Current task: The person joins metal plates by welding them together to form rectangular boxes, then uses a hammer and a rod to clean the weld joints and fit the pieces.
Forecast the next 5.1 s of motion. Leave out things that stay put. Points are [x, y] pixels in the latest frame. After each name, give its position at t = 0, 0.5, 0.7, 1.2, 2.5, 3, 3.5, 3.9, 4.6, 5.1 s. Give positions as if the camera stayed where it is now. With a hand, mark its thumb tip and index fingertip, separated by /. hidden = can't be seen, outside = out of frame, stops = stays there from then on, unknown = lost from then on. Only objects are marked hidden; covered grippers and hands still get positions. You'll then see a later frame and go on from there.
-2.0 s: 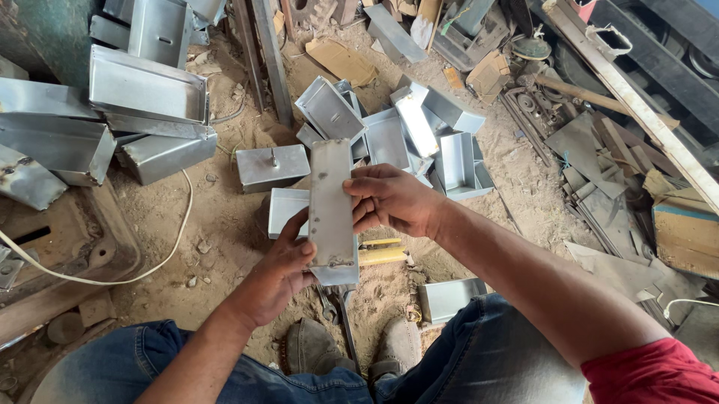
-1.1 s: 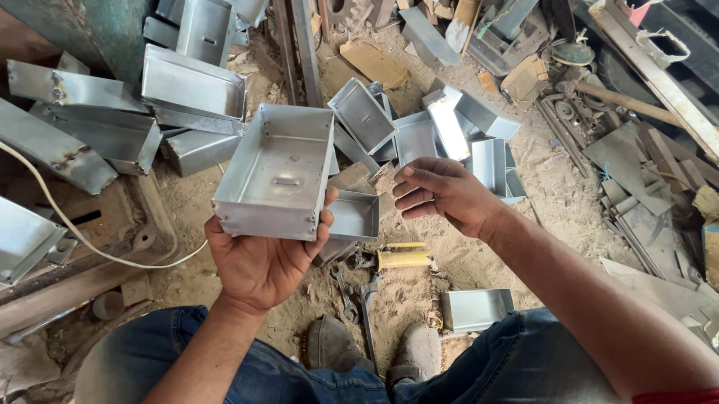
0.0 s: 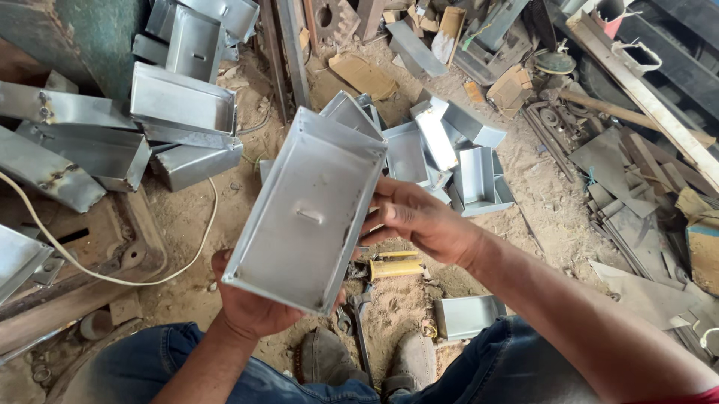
welded sheet-metal box: [306, 211] [324, 228] [313, 227] [303, 238] [350, 248] [333, 256] [305, 240] [279, 227] [280, 229] [336, 246]
left hand: [222, 251]/[302, 226] [263, 250]/[285, 235] [287, 254]/[291, 208] [313, 277]/[254, 198] [358, 307]/[328, 219] [306, 263]/[332, 251] [279, 237]/[308, 231] [293, 241]/[248, 211] [296, 245]/[245, 217] [327, 284]/[293, 205]
right hand: [386, 214]/[344, 188] [359, 253]/[354, 194] [353, 259]/[351, 192] [359, 256]/[344, 204] [366, 235]/[356, 234] [370, 233]/[362, 234] [363, 231]/[352, 216] [342, 273]/[332, 261] [330, 293]/[327, 288] [363, 258]/[353, 257]

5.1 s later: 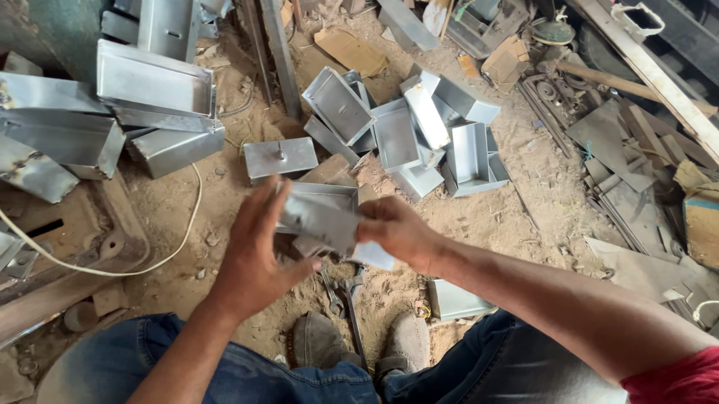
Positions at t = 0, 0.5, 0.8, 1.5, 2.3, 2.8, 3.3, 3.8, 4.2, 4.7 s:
welded sheet-metal box: [331, 228] [258, 255] [264, 245] [302, 219] [303, 205] [304, 200] [304, 204] stops
open sheet-metal box: [321, 202] [320, 211] [329, 206] [457, 238] stops
yellow and black welding electrode holder with rod: hidden hidden hidden hidden [495, 360] [527, 308] [447, 320] [441, 339] stops
left hand: [322, 267]/[285, 187] [268, 283]/[282, 240] [272, 273]/[279, 223] [307, 238]/[329, 199] [306, 221]/[319, 186] [305, 219]/[317, 178] [300, 217]/[309, 184] [297, 226]/[304, 192] stops
right hand: [359, 241]/[350, 239] [351, 235]/[343, 214] [345, 227]/[344, 231] [489, 271]/[505, 261] [487, 371]/[502, 372] [524, 319]/[527, 306] [423, 331]/[434, 325] [417, 353]/[428, 336] stops

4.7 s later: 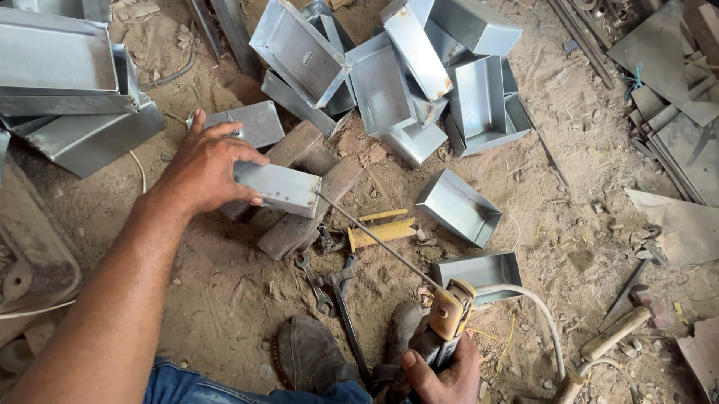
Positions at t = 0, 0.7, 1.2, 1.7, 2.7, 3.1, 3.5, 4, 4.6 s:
yellow and black welding electrode holder with rod: [439, 331] [443, 325] [455, 329] [449, 328] [449, 328] [459, 329] [449, 328] [447, 330] [454, 333]

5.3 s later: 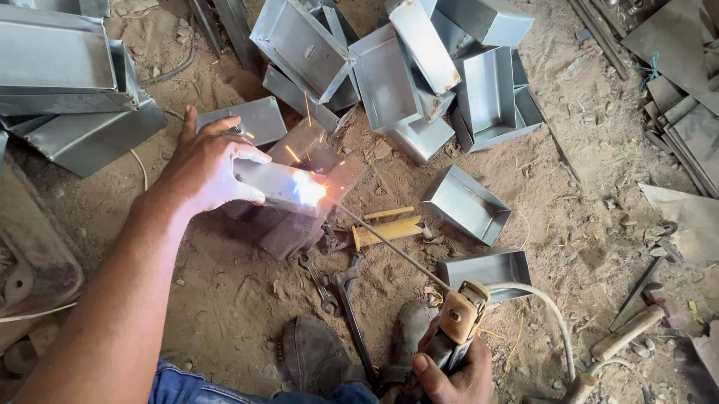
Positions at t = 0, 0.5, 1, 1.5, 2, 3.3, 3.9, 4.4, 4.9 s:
welded sheet-metal box: [266, 182] [264, 182] [265, 183] [266, 182] [279, 183] [263, 156] [258, 168] stops
yellow and black welding electrode holder with rod: [453, 332] [474, 334] [468, 334] [469, 327] [465, 327] [431, 346] [430, 347] [409, 347] [412, 346]
left hand: [260, 207]/[263, 163] [258, 206]/[262, 164] [258, 209]/[263, 164] [255, 213]/[263, 168] [270, 173]/[270, 160] [230, 181]/[235, 154] outside/[384, 386] outside/[368, 400] outside/[363, 394]
right hand: [420, 361]/[431, 335] [441, 355]/[450, 330] [433, 354]/[440, 338] [434, 349]/[443, 330] [431, 343]/[445, 320] [394, 368]/[412, 333] [392, 368]/[412, 333] [377, 372]/[397, 331] [376, 370]/[398, 336]

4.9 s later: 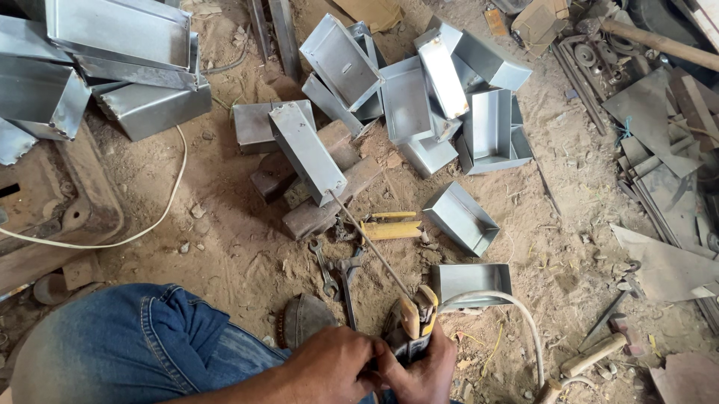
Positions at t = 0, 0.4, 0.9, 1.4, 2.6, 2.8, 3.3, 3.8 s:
yellow and black welding electrode holder with rod: [413, 329] [409, 326] [411, 328] [411, 328] [425, 331] [440, 323] [441, 316] [453, 313]
left hand: [376, 384]/[364, 370] [379, 382]/[368, 369] [371, 385]/[368, 370] [374, 379]/[371, 365] [384, 380]/[377, 365] [377, 373]/[368, 352] [275, 175]/[288, 156] [294, 144]/[287, 149]
right hand: [380, 345]/[401, 321] [381, 346]/[400, 315] [378, 346]/[399, 318] [383, 346]/[405, 307] [391, 341]/[416, 311] [404, 329]/[423, 314] [406, 317]/[423, 309] [416, 315]/[436, 302]

